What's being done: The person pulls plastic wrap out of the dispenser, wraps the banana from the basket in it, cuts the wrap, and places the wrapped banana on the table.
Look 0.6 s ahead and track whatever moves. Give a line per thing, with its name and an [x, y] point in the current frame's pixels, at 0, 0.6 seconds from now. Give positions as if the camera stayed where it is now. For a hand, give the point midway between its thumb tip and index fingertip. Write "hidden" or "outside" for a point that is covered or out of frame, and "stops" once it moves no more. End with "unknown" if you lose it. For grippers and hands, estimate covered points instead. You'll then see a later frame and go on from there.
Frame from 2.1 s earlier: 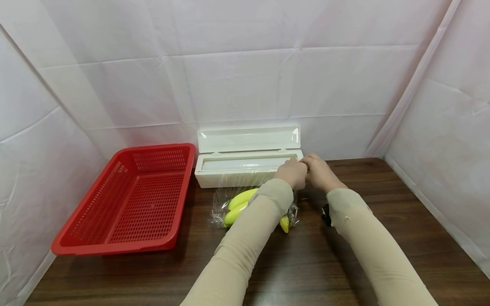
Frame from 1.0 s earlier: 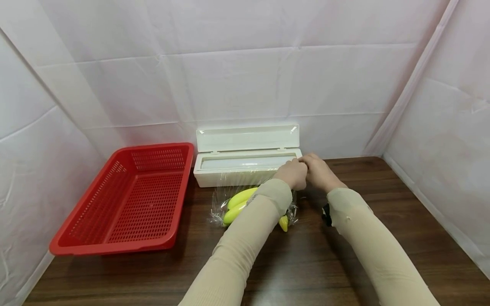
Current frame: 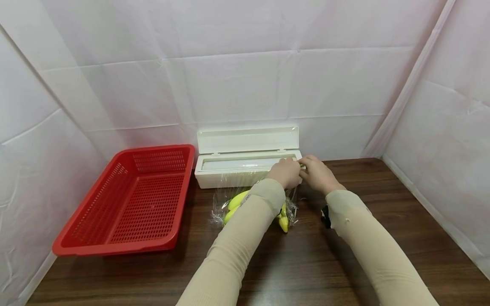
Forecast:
left hand: [297, 175] [284, 172]

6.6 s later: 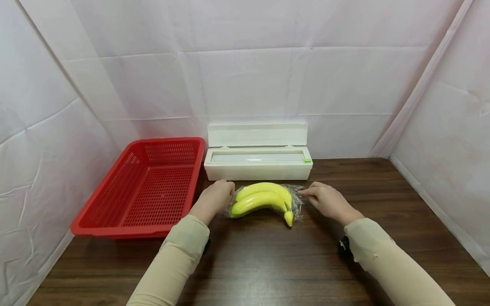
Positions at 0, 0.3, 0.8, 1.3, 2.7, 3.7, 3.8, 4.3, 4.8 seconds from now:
left hand: [233, 195] [233, 196] [235, 196] [236, 194] [257, 195] [257, 196] [257, 196] [257, 192] [265, 196]
right hand: [303, 193] [302, 194] [299, 195] [299, 193] [277, 197] stops

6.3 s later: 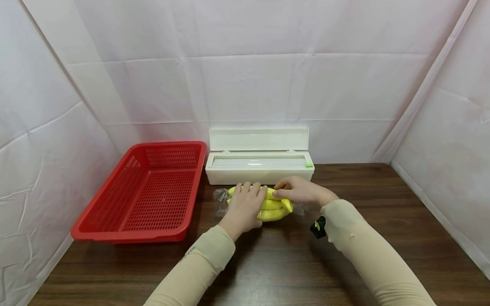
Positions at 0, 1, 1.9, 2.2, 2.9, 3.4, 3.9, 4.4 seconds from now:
right hand: [275, 190] [290, 176] [293, 196] [292, 194] [290, 187] [286, 182] [286, 190] [286, 191]

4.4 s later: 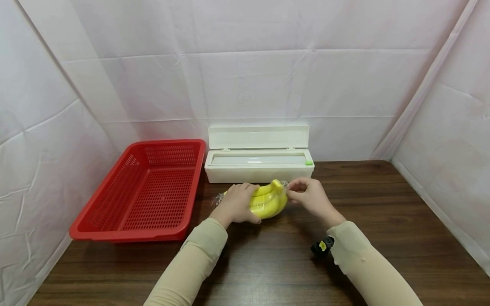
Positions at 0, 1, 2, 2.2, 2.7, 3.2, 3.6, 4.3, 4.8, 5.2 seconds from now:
right hand: [287, 189] [284, 187] [279, 186] [279, 183] [275, 175] [273, 171] [270, 169] stops

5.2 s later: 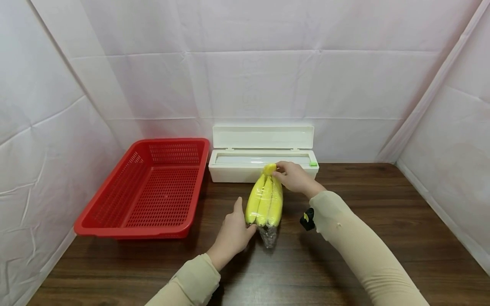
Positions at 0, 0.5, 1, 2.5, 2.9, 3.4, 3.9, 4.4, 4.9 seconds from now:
left hand: [250, 209] [252, 216] [266, 231] [257, 224] [256, 223] [260, 224] [259, 224] [255, 218] [257, 218]

